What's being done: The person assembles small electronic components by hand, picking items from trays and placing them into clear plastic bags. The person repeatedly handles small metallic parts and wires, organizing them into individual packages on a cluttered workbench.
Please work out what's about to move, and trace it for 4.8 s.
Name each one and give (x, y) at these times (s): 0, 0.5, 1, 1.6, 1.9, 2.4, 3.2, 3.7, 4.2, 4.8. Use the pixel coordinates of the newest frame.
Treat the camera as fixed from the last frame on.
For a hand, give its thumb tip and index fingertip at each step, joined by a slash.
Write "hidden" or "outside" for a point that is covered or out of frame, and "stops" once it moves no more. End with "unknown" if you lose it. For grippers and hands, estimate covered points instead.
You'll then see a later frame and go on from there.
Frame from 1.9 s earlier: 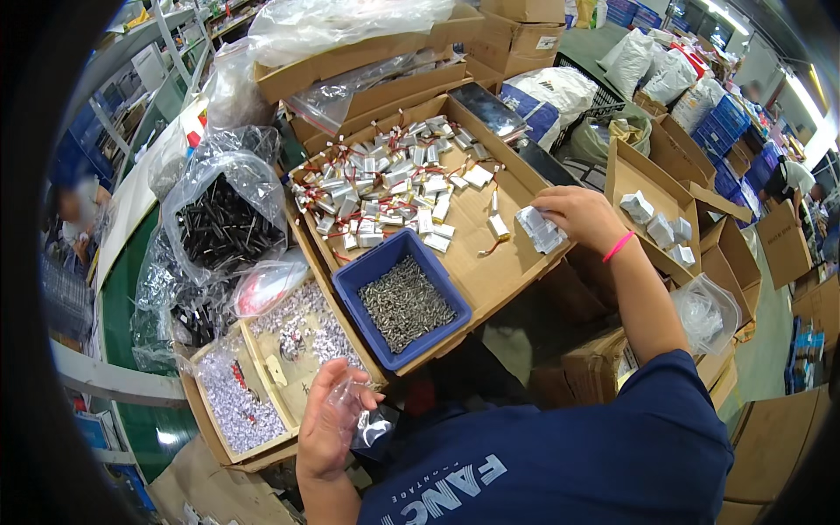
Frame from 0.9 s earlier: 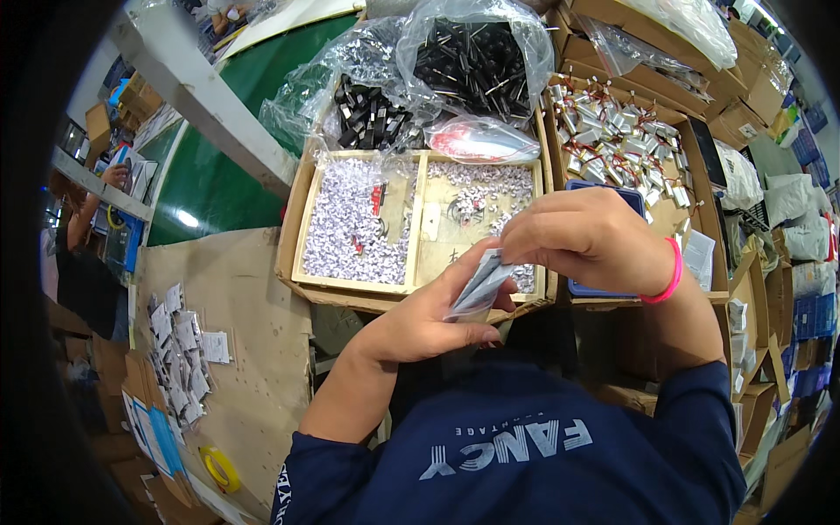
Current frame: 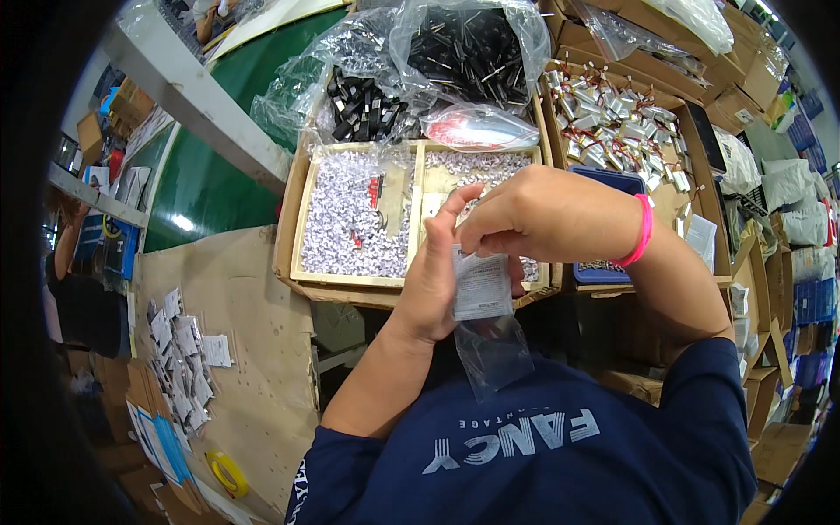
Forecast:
clear plastic zip bag: (492, 348) (486, 334) (497, 288) (536, 270) (543, 271) (506, 268) (500, 272) stops
folded paper leaflet: (482, 285) (479, 276) (502, 265) (536, 266) (529, 269) (505, 269) (500, 273) (499, 278) stops
silver battery with red wires: (690, 210) (690, 210) (690, 210) (690, 210) (690, 210) (674, 208) (665, 209) (665, 212) (665, 214) (527, 230)
silver battery with red wires: (680, 227) (680, 227) (680, 227) (680, 227) (680, 227) (680, 227) (680, 227) (653, 226) (668, 219) (540, 236)
left hand: (422, 212)/(485, 188) (415, 189)/(492, 194) (519, 268)/(524, 241) (526, 241)/(547, 222) (507, 216)/(544, 227) (476, 225)/(522, 237) (468, 232)/(515, 236) (468, 235)/(515, 237) (466, 240)/(514, 241) (477, 251)/(509, 232)
right hand: (491, 252)/(478, 247) (496, 289)/(493, 267) (519, 242)/(505, 227) (559, 252)/(564, 237) (580, 260)/(582, 237) (677, 204)/(685, 211) (658, 212)/(660, 208) (651, 230)/(653, 224) (665, 220)/(666, 213) (543, 242)/(527, 212)

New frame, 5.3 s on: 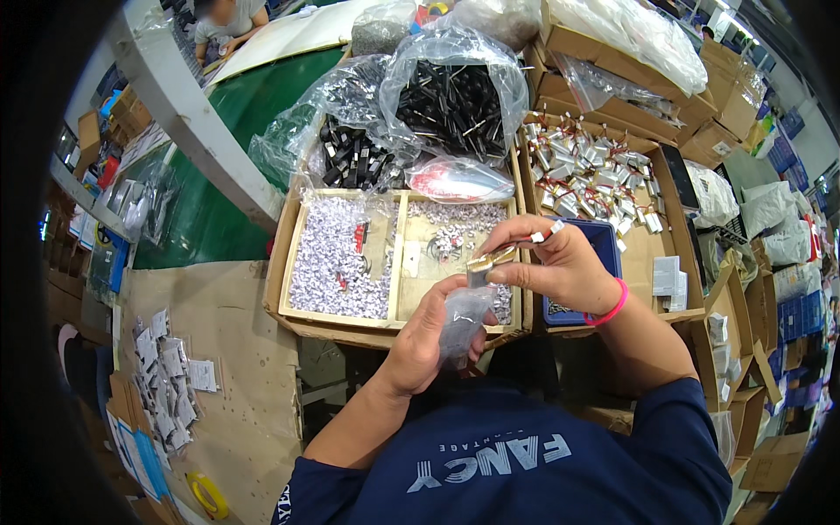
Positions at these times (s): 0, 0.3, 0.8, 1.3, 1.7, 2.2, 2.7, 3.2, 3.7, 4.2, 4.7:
clear plastic zip bag: (465, 319) (464, 320) (471, 335) (476, 319) (474, 324) (482, 320) (488, 322) (488, 322) (469, 317) (477, 299) (476, 319)
folded paper leaflet: (462, 324) (462, 326) (469, 338) (473, 319) (469, 324) (477, 321) (481, 326) (484, 336) (465, 332) (472, 305) (468, 326)
silver battery with red wires: (479, 266) (471, 286) (475, 322) (475, 311) (478, 313) (482, 313) (483, 320) (489, 313) (483, 312) (476, 312) hidden
silver battery with red wires: (479, 276) (478, 289) (499, 325) (506, 310) (508, 306) (511, 308) (504, 319) (518, 313) (503, 315) (489, 316) hidden
left hand: (433, 292)/(476, 278) (437, 294)/(467, 275) (452, 303)/(477, 288) (489, 328)/(480, 293) (492, 329)/(485, 292) (499, 324)/(494, 299) (508, 327)/(497, 290) (478, 305)/(480, 299) (453, 286)/(461, 281) (493, 315)/(477, 268) (484, 327)/(496, 319)
right hand: (496, 277)/(483, 250) (491, 299)/(479, 273) (499, 317)/(482, 299) (493, 288)/(478, 267) (497, 302)/(485, 282) (497, 302)/(480, 278) (506, 298)/(497, 288) (514, 293)/(507, 283) (481, 289)/(478, 273) (505, 284)/(494, 273) (520, 302)/(519, 288)

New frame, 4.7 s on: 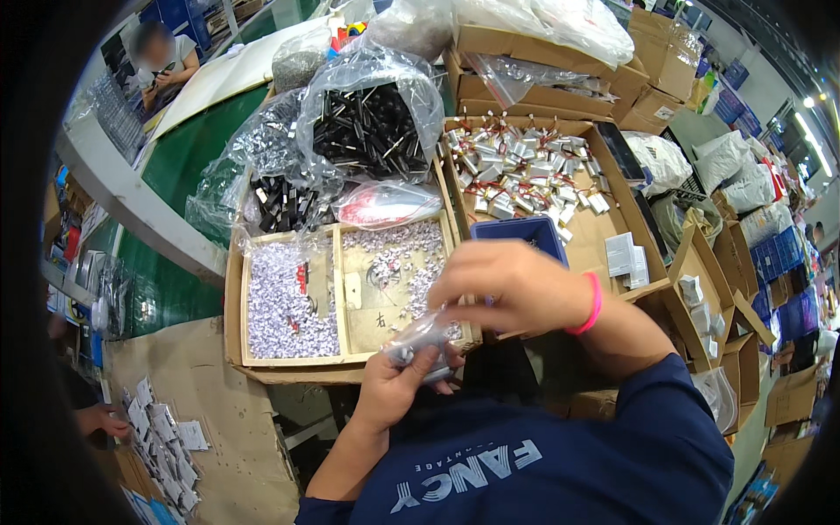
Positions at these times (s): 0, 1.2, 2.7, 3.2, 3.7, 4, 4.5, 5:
clear plastic zip bag: (420, 341) (388, 384) (336, 395) (354, 390) (366, 379) (373, 372) (382, 363) (388, 360)
folded paper leaflet: (417, 348) (394, 390) (342, 401) (359, 396) (370, 384) (374, 379) (384, 367) (390, 365)
silver battery with red wires: hidden (403, 393) (347, 403) (365, 397) hidden hidden hidden hidden
silver battery with red wires: hidden (412, 399) (354, 411) (373, 405) hidden hidden hidden hidden
black USB charger: hidden hidden hidden (396, 163) (340, 350) (339, 342) (365, 331) (379, 324)
left hand: (432, 347)/(445, 336) (425, 405)/(417, 361) (361, 410)/(360, 379) (383, 406)/(378, 370) (388, 390)/(376, 355) (394, 389)/(381, 351) (397, 367)/(394, 341) (398, 361)/(397, 333)
right hand: (456, 320)/(452, 306) (515, 289)/(508, 280) (274, 220)/(274, 217) (393, 173)/(385, 160) (347, 345)/(329, 328) (349, 335)/(334, 325) (382, 324)/(365, 316) (390, 318)/(375, 304)

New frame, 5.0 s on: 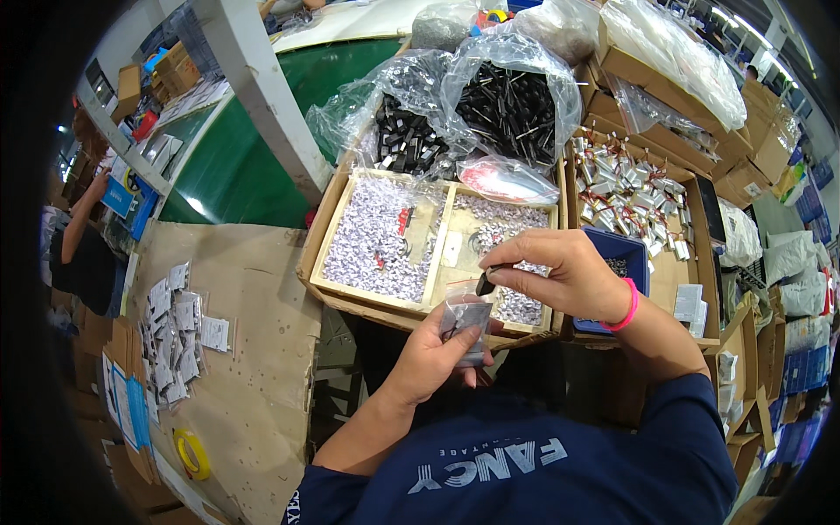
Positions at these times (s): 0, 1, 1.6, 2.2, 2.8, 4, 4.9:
clear plastic zip bag: (466, 323) (472, 328) (462, 328) (467, 313) (483, 314) (482, 281) (474, 286)
folded paper leaflet: (466, 328) (471, 333) (465, 336) (460, 322) (483, 323) hidden hidden
black USB charger: (487, 281) (497, 282) (489, 305) (514, 290) hidden hidden hidden
left hand: (477, 326)/(482, 301) (472, 313)/(483, 294) (471, 314)/(480, 306) (469, 304)/(477, 295) (485, 306)/(499, 289) (474, 284)/(475, 287) (458, 284)/(455, 283)
right hand: (500, 279)/(490, 261) (511, 287)/(504, 269) (505, 303)/(495, 286) (500, 303)/(499, 285) (516, 285)/(506, 275) (495, 278)/(493, 297) (493, 295)/(489, 290)

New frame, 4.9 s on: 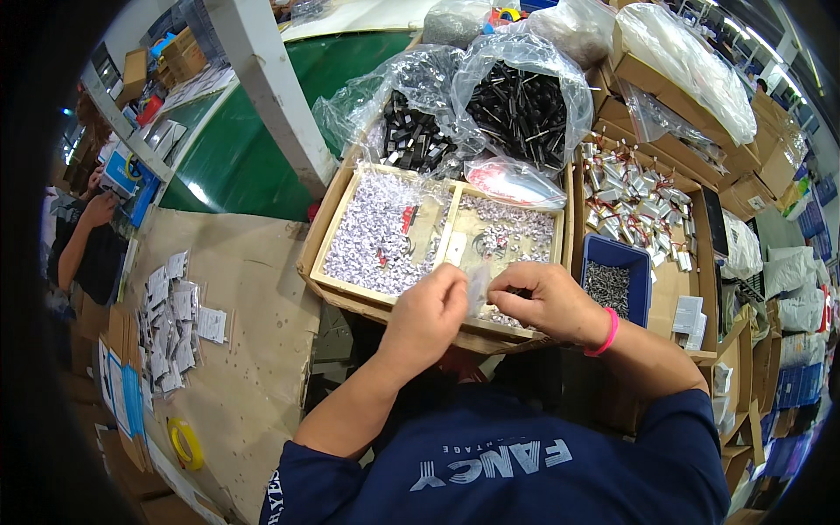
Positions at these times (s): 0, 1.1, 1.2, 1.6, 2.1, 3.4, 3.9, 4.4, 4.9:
clear plastic zip bag: (476, 289) (464, 285) (463, 285) (459, 284) (454, 262) (483, 269) (470, 289) (431, 277) (439, 281)
black USB charger: hidden hidden hidden hidden (453, 265) (479, 276) (467, 296) (428, 292) (436, 297)
left hand: (460, 286)/(458, 285) (455, 272)/(453, 272) (453, 271)/(451, 268) (452, 266)/(449, 268) (459, 288)/(460, 241) (491, 289)/(496, 258) (495, 306)/(496, 280) (443, 292)/(447, 269) (445, 299)/(451, 275)
right hand: (495, 299)/(492, 294) (482, 289)/(473, 280) (483, 291)/(473, 281) (480, 288)/(475, 279) (486, 255)/(482, 243) (491, 256)/(513, 248) (499, 294)/(504, 280) (529, 125)/(514, 122) (521, 100)/(511, 93)

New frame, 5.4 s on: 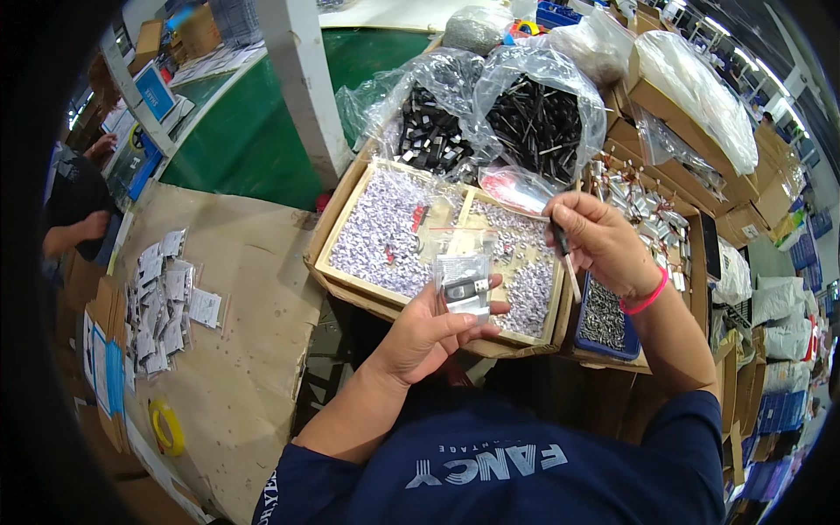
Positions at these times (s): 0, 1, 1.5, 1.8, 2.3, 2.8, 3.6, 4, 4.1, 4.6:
clear plastic zip bag: (463, 282) (549, 314) (553, 327) (557, 333) (548, 331) (515, 323) (523, 318) (535, 322) (529, 328) (481, 313)
folded paper leaflet: (463, 286) (546, 319) hidden hidden hidden hidden hidden hidden hidden hidden
silver battery with red wires: (465, 306) (537, 340) (536, 351) (538, 356) (537, 353) (511, 349) hidden hidden hidden hidden
silver battery with red wires: (467, 315) (535, 350) (533, 358) (535, 363) (534, 359) (509, 356) hidden hidden hidden hidden
black USB charger: (463, 289) (543, 323) (543, 338) (548, 341) (541, 338) (516, 332) (518, 325) (503, 322) (500, 321) (481, 318)
small black screwdriver: (564, 252) (647, 297) (618, 290) (591, 301) (545, 324) (504, 320) (506, 319) (516, 319) (510, 325) (465, 313)
left hand: (470, 310)/(477, 263) (533, 300)/(553, 302) (533, 302)/(560, 320) (537, 304)/(562, 322) (527, 305)/(560, 320) (512, 316)/(529, 307) (530, 331)/(536, 311) (537, 333)/(541, 316) (532, 334)/(535, 317) (485, 322)/(494, 304)
right hand: (558, 207)/(542, 212) (639, 308)/(656, 274) (625, 292)/(637, 261) (613, 285)/(622, 257) (587, 292)/(596, 280) (602, 300)/(599, 282) (613, 299)/(615, 296) (571, 309)/(565, 301) (564, 310)/(559, 304) (524, 255)/(518, 253)

